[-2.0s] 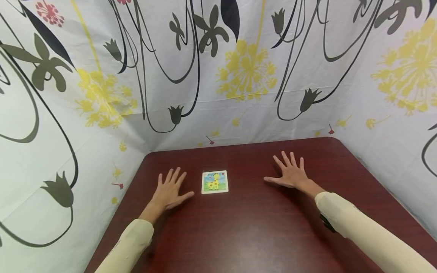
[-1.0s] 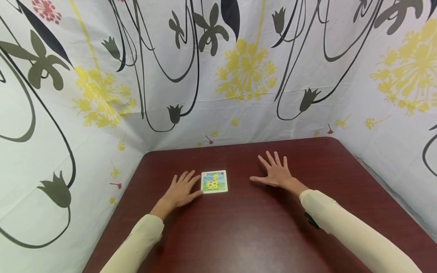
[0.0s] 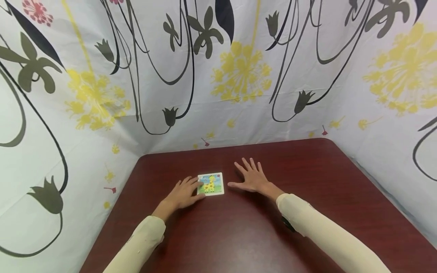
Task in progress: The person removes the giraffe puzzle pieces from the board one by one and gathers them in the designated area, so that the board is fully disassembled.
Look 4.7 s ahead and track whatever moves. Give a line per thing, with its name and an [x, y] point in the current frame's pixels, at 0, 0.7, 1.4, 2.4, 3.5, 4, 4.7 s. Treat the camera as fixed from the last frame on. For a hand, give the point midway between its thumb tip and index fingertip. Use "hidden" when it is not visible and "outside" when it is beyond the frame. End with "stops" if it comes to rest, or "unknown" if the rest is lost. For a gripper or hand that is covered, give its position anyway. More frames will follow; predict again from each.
pale blue corner puzzle piece: [203, 179] [203, 179] [203, 179] [204, 178] [218, 168] [228, 166] [229, 167]

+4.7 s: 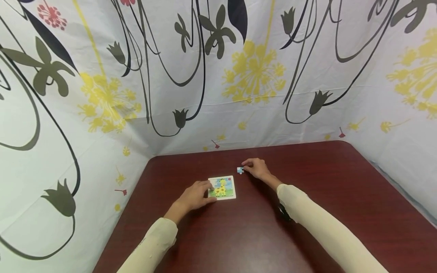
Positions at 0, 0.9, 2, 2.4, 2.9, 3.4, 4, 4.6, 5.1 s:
giraffe head puzzle piece: [222, 181] [222, 181] [220, 180] [221, 180] [222, 179] [234, 173] [247, 168] [250, 169] [251, 170]
right hand: [247, 166] [229, 177] [222, 182] [222, 182] [225, 176] [239, 169] [251, 164] stops

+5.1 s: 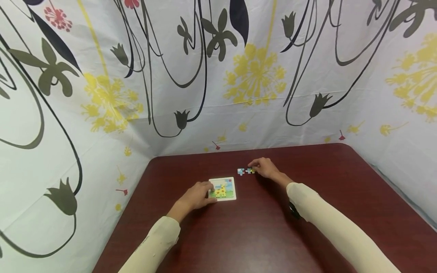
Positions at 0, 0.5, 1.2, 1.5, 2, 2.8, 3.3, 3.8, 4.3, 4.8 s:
blue corner puzzle piece with dark mark: [229, 182] [229, 182] [229, 182] [229, 182] [228, 182] [228, 180] [236, 175] [252, 169] [262, 170] [262, 170]
right hand: [254, 167] [247, 173] [233, 182] [231, 184] [230, 184] [230, 178] [239, 171] [254, 165] [264, 166] [265, 167]

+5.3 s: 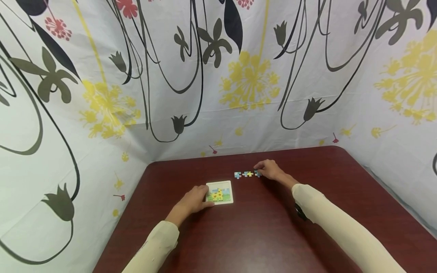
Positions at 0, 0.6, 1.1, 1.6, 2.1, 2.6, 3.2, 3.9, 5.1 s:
blue and green edge puzzle piece: [212, 193] [212, 193] [212, 193] [212, 193] [212, 193] [212, 193] [213, 191] [213, 191] [230, 182]
right hand: [260, 170] [244, 177] [228, 186] [220, 191] [218, 192] [219, 191] [218, 190] [218, 191] [237, 180]

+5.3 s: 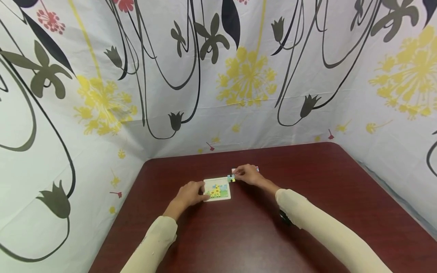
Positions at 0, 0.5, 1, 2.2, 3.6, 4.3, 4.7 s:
yellow and blue giraffe body puzzle piece: [217, 189] [217, 189] [217, 189] [217, 189] [216, 186] [229, 181] [238, 177]
right hand: [239, 176] [242, 176] [243, 176] [224, 191] [219, 183] [234, 176] [243, 173]

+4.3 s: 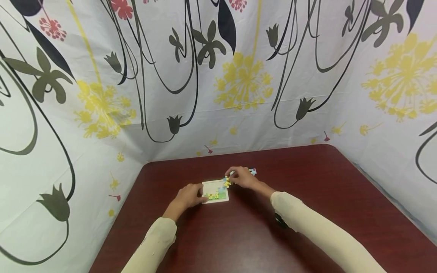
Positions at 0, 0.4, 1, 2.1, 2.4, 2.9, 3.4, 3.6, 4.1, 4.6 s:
yellow and blue giraffe body puzzle piece: [227, 183] [235, 179] [244, 179] stops
right hand: [232, 178] [241, 174] [249, 174] [249, 178] [249, 178] [245, 178] [233, 184] [228, 187] [223, 189] [223, 191]

